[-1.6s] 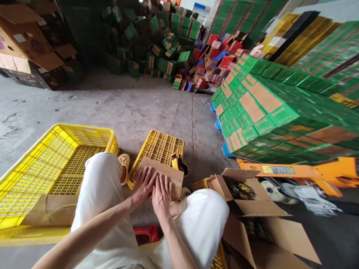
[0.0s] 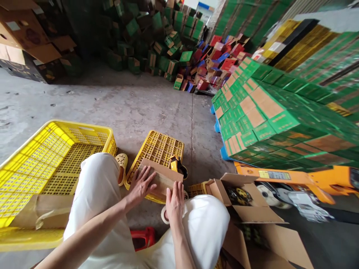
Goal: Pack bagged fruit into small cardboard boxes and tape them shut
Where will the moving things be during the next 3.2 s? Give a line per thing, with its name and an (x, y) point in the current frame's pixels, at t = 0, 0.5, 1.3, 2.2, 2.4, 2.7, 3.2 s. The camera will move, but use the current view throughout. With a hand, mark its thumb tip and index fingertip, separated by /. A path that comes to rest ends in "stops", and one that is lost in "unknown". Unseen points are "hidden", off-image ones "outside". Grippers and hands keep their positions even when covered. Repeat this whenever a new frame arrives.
small taped cardboard box: (160, 180) (162, 179) (179, 178) (165, 175) stops
left hand: (154, 183)/(154, 170) (146, 167)/(145, 164) (177, 179)/(180, 166) (162, 177)/(147, 156) (161, 172)/(153, 154) (162, 168)/(154, 150) (163, 162)/(158, 151)
right hand: (168, 189)/(175, 181) (163, 192)/(171, 178) (172, 187)/(180, 175) (170, 179)/(183, 168) (168, 176)/(183, 158) (169, 172)/(180, 154) (169, 166)/(178, 156)

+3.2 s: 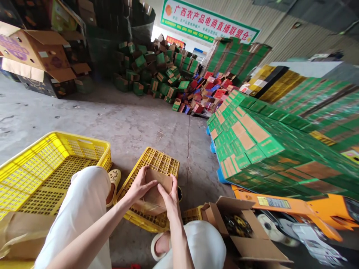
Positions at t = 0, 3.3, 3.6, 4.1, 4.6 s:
small taped cardboard box: (156, 191) (148, 192) (148, 190) (148, 192) (147, 194)
left hand: (155, 179)/(151, 167) (131, 203)/(138, 204) (141, 219)/(149, 204) (144, 209)/(151, 196) (145, 209)/(152, 199)
right hand: (160, 184)/(171, 174) (147, 213)/(154, 201) (146, 216)/(146, 201) (152, 194)/(151, 182) (148, 173)/(152, 166)

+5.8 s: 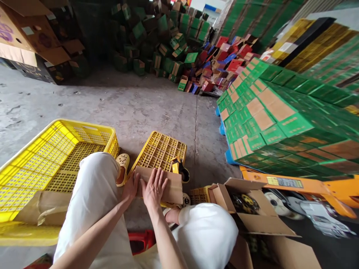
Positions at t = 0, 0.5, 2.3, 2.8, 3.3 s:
right hand: (145, 178)/(156, 168) (163, 179)/(171, 171) (150, 175)/(156, 167) (150, 174)/(155, 167) (144, 188)/(145, 176)

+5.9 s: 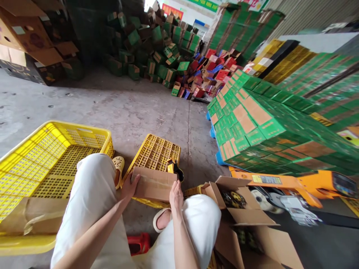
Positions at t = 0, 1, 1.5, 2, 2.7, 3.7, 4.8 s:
right hand: (172, 183)/(175, 176) (145, 188)/(149, 177) (138, 192)/(136, 179) (168, 189)/(174, 181) (158, 181)/(163, 174) (142, 192)/(144, 181) (174, 187)/(179, 178)

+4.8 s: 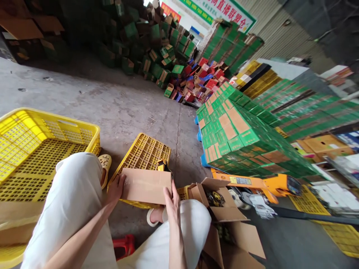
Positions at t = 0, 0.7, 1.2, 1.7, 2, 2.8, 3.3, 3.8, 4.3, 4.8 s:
small taped cardboard box: (146, 186) (143, 178) (142, 179) (144, 180) (143, 179) (147, 182) (148, 178) stops
left hand: (124, 175)/(127, 177) (137, 170)/(137, 157) (142, 163)/(138, 160) (149, 173)/(141, 161) (146, 165)/(141, 160) (146, 185)/(131, 162) (144, 174)/(139, 157) (149, 180)/(140, 157) (153, 163)/(147, 159) (147, 183)/(136, 159)
right hand: (166, 187)/(170, 179) (141, 185)/(144, 170) (147, 170)/(154, 159) (159, 166)/(155, 163) (154, 173)/(156, 163) (156, 181)/(159, 174) (148, 175)/(160, 159) (151, 160)/(152, 165) (157, 161)/(152, 164) (156, 163)/(152, 162)

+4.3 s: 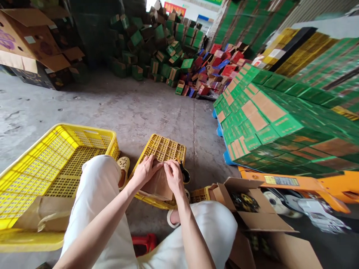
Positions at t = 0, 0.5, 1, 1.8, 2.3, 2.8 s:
small taped cardboard box: (157, 182) (158, 180) (158, 180) (157, 180) (152, 173) (148, 171)
left hand: (163, 163)/(157, 159) (157, 183)/(146, 160) (155, 181)/(147, 162) (144, 177)/(145, 171) (137, 170)/(134, 167) unknown
right hand: (166, 161)/(162, 164) (166, 162)/(162, 162) (163, 187)/(172, 170) (165, 171)/(167, 164) (149, 188)/(148, 179) (162, 161)/(168, 161)

